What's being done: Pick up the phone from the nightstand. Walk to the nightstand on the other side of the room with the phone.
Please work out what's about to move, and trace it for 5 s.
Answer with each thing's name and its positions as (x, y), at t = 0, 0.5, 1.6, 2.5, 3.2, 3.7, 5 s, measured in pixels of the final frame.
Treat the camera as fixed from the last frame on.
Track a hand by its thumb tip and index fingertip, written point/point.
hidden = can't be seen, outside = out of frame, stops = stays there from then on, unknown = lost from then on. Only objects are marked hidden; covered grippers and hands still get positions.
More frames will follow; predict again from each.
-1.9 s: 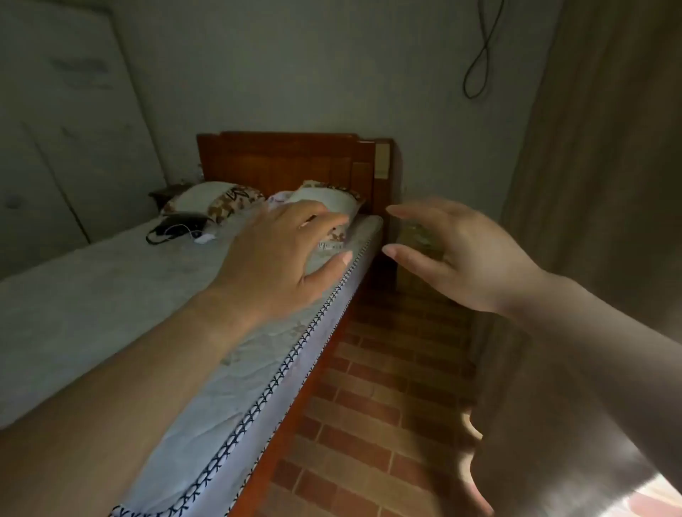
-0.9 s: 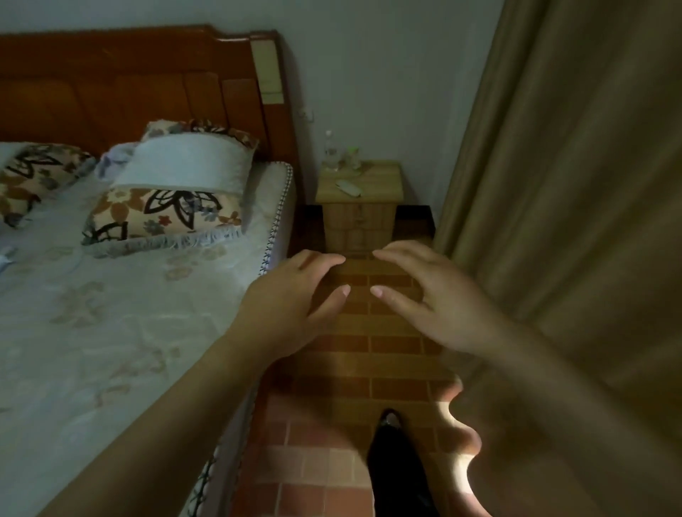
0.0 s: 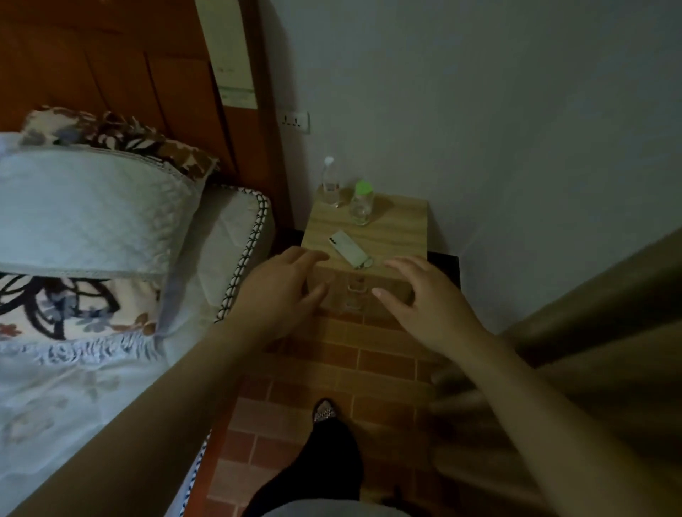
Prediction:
white smartphone with charm: (348, 248) (348, 248) (344, 251) (312, 211) outside hidden hidden
left hand: (330, 279)/(329, 252) (324, 218)/(319, 209) (319, 260)/(314, 245) (274, 220)/(262, 212) outside unknown
right hand: (374, 285)/(380, 256) (350, 220)/(350, 206) (336, 255)/(331, 231) (303, 225)/(283, 188) outside unknown

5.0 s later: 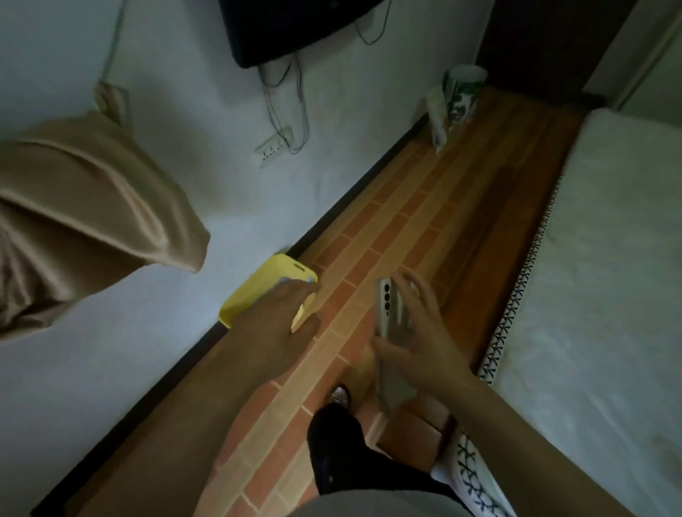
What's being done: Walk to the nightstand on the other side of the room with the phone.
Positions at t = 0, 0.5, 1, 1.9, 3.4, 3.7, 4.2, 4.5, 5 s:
white smartphone with charm: (392, 339) (406, 153) (454, 53) outside outside outside outside outside outside
left hand: (320, 316)/(322, 303) (378, 126)/(382, 118) (437, 37)/(443, 32) outside outside outside outside outside outside
right hand: (368, 335)/(392, 268) (389, 152)/(418, 111) (442, 52)/(471, 25) outside outside outside outside outside outside

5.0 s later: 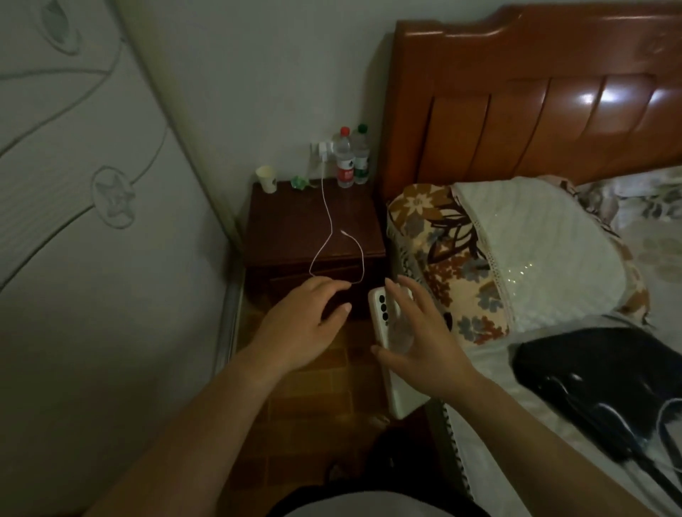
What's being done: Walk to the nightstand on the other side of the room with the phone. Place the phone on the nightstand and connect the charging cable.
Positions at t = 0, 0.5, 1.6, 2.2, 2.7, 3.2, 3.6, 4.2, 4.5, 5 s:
white smartphone with charm: (394, 348) (325, 211) (293, 219) (296, 219) (297, 223) (297, 224) (294, 221) (291, 214) (280, 177) (258, 106)
white charging cable: (313, 262) (313, 262) (313, 262) (313, 262) (327, 255) (327, 256) (327, 252) (322, 237) (303, 210) (297, 148)
left hand: (350, 303)/(353, 275) (292, 195)/(290, 185) (280, 224)/(279, 216) (316, 231)/(319, 216) (316, 238)/(321, 221) (314, 241)/(319, 221) (314, 234)/(315, 215) (306, 220)/(297, 202) (296, 181)/(287, 165) (280, 111)/(271, 88)
right hand: (371, 346)/(389, 275) (313, 213)/(315, 178) (297, 224)/(296, 208) (342, 233)/(345, 223) (347, 233)/(348, 232) (339, 231)/(341, 231) (337, 226)/(336, 224) (322, 212)/(320, 209) (313, 177)/(310, 171) (290, 100)/(287, 94)

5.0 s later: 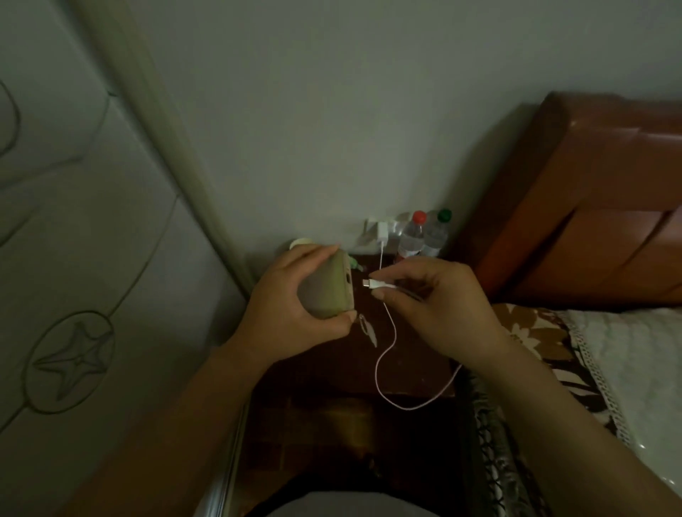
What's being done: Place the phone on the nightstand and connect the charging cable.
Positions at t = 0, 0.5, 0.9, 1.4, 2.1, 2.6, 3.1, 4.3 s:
white smartphone with charm: (314, 290) (314, 303) (318, 314) (314, 325) (287, 326) (266, 324) (306, 294) (331, 325)
white charging cable: (377, 378) (359, 383) (383, 397) (352, 402) (317, 410) (319, 406) (334, 364) (421, 337)
left hand: (357, 314)/(339, 244) (369, 338)/(350, 250) (370, 351)/(356, 263) (368, 365)/(354, 274) (341, 370)/(331, 275) (313, 365)/(305, 279) (345, 327)/(340, 255) (363, 334)/(351, 306)
right hand: (377, 292)/(371, 275) (374, 299)/(366, 283) (373, 310)/(372, 287) (369, 326)/(375, 312) (351, 322)/(343, 310) (313, 321)/(307, 311) (370, 293)/(365, 283) (392, 314)/(390, 312)

